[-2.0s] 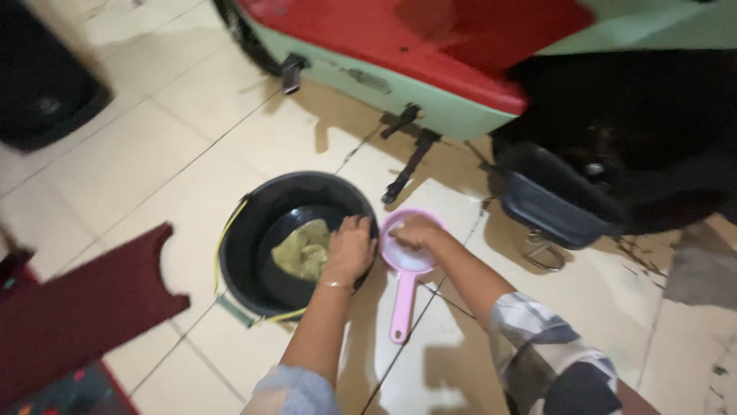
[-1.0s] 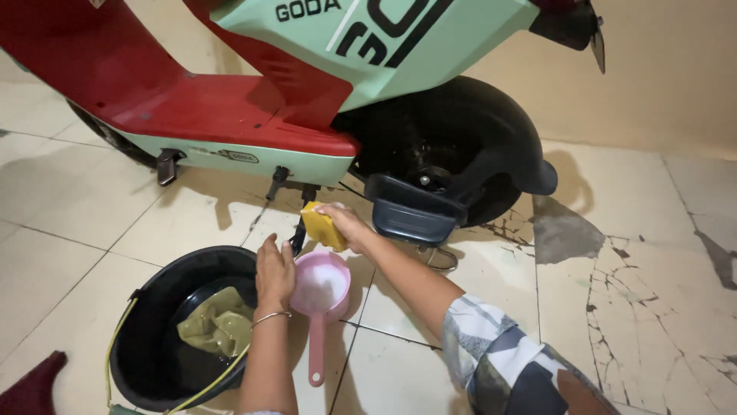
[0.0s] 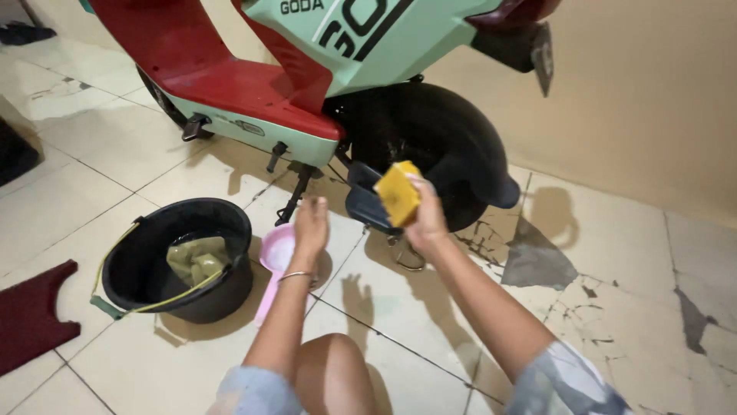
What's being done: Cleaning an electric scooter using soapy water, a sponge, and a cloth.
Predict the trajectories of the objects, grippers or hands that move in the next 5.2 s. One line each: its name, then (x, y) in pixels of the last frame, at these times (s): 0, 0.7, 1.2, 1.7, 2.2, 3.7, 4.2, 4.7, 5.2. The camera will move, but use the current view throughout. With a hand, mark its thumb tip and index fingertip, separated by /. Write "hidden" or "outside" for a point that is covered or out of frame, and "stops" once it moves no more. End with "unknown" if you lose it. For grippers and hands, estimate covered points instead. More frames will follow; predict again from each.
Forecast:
yellow sponge: (397, 193) (452, 107) (454, 120) (421, 104) hidden (478, 170) (505, 162) (477, 126) (425, 174)
left hand: (322, 200)/(316, 200) (406, 153)/(370, 143) (399, 147)/(383, 151) (399, 149)/(378, 138) (394, 159)/(386, 159) (393, 149)/(380, 157) (394, 151)/(378, 163) (394, 148)/(380, 160) (401, 151)/(389, 160)
right hand: (416, 180)/(404, 176) (437, 125)/(449, 98) (443, 139)/(441, 118) (422, 113)/(417, 103) (409, 84)/(415, 74) (474, 184)/(479, 162) (506, 166)/(509, 151) (475, 137)/(488, 121) (435, 189)/(427, 177)

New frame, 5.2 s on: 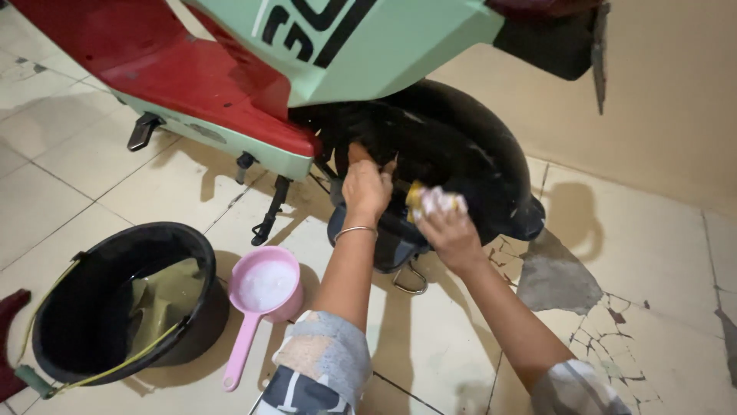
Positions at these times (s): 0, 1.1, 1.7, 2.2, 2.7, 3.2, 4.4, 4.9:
yellow sponge: (421, 202) (457, 152) (330, 220) (391, 252) (333, 205) (368, 223) (313, 151) hidden
left hand: (392, 167)/(377, 177) (393, 173)/(374, 172) (293, 222)/(274, 208) (312, 231)/(304, 218) (319, 252)/(297, 231) (333, 242)/(319, 227) (377, 242)/(335, 202) (367, 252)/(338, 208)
right hand: (434, 220)/(424, 205) (460, 178)/(451, 158) (337, 241)/(326, 226) (393, 273)/(377, 253) (343, 236)/(342, 226) (370, 246)/(356, 225) (313, 182)/(301, 153) (328, 150)/(310, 119)

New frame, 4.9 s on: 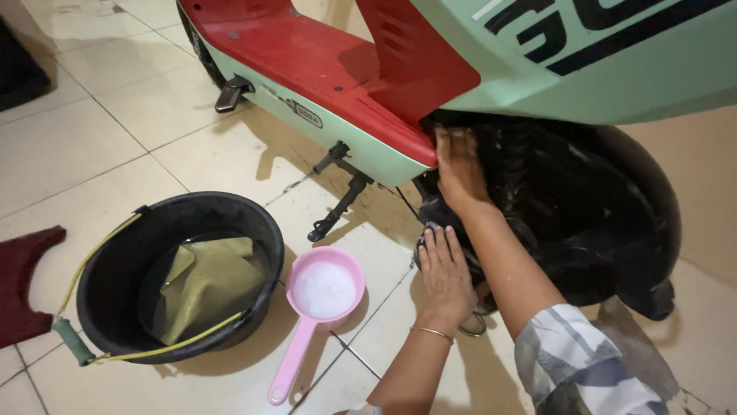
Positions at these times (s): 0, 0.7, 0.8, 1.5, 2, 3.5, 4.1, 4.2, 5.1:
yellow sponge: hidden hidden hidden hidden hidden (531, 132) hidden hidden (521, 144)
left hand: (464, 284)/(446, 229) (480, 264)/(443, 221) (465, 275)/(445, 224) (472, 273)/(448, 229) (487, 274)/(446, 224) (492, 279)/(445, 226) stops
right hand: (447, 165)/(438, 128) (447, 106)/(454, 95) (442, 104)/(450, 92) (480, 184)/(486, 163) (422, 109)/(426, 85) (524, 130)/(556, 112) (533, 107)/(534, 98) (532, 102)/(531, 88) (509, 159)/(531, 133)

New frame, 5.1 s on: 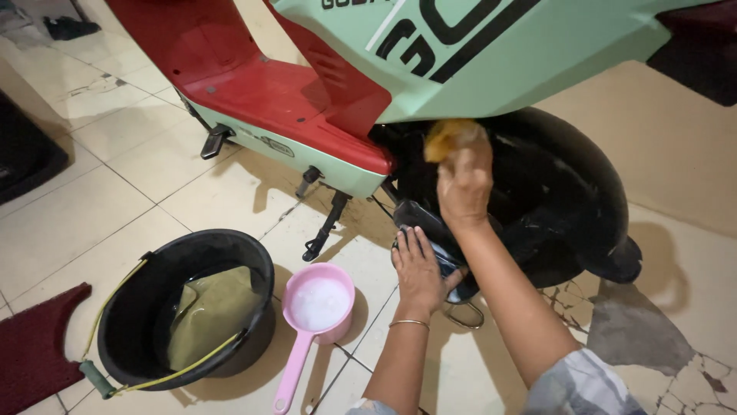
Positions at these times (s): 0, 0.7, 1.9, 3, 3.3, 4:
yellow sponge: (449, 139) (441, 176) (449, 173) (485, 196) (454, 238) (548, 213)
right hand: (444, 156)/(454, 128) (448, 198)/(435, 170) (460, 178)/(456, 155) (491, 207)/(493, 183) (458, 250)/(450, 239) (551, 226)/(541, 204)

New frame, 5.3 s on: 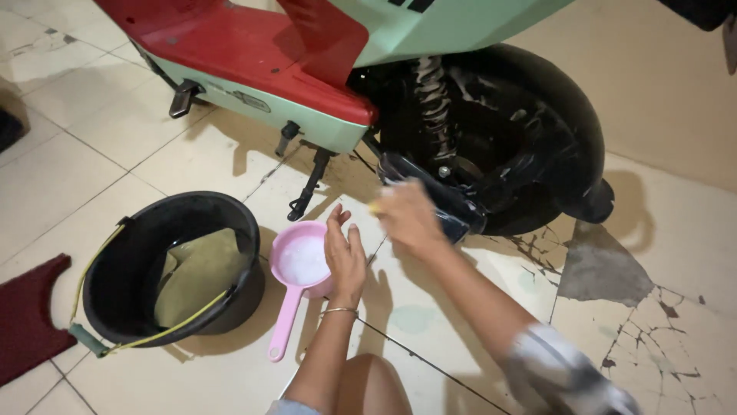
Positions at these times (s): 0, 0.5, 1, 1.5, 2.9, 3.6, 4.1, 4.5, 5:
yellow sponge: (379, 206) (418, 210) (461, 214) (400, 201) (531, 201) (670, 188) (571, 200) (622, 185) hidden
left hand: (352, 228)/(339, 205) (354, 234)/(340, 214) (362, 230)/(353, 212) (373, 219)/(361, 205) (473, 196)/(418, 172) (472, 197)/(417, 171) (469, 193)/(418, 168) (468, 195)/(417, 168) (470, 199)/(419, 174)
right hand: (385, 220)/(380, 214) (357, 181)/(361, 171) (457, 236)/(442, 211) (389, 232)/(385, 216) (537, 203)/(545, 194) (679, 193)/(691, 194) (561, 214)/(560, 200) (603, 192)/(617, 174) (581, 117)/(574, 124)

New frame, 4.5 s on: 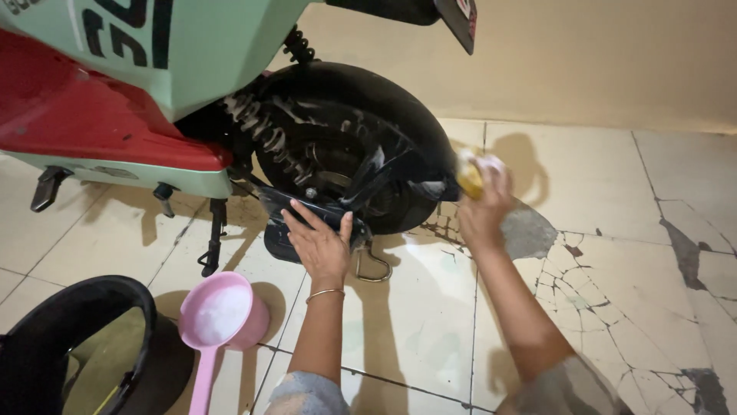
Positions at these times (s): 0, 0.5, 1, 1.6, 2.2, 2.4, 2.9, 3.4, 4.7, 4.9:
yellow sponge: (474, 174) hidden hidden (444, 123) (448, 153) (376, 100) (361, 131) (362, 73) (308, 100) (297, 105)
left hand: (350, 215)/(291, 202) (351, 219)/(294, 207) (349, 220)/(291, 210) (347, 219)/(289, 208) (347, 210)/(289, 197) (346, 214)/(298, 192) (346, 216)/(299, 197) (350, 219)/(306, 199) stops
right hand: (463, 183)/(466, 165) (437, 117)/(436, 124) (422, 112)/(419, 122) (436, 123)/(435, 124) (440, 159)/(461, 140) (375, 110)/(382, 92) (359, 151)/(369, 130) (365, 89)/(361, 84) (274, 104)/(267, 85) (293, 113)/(286, 82)

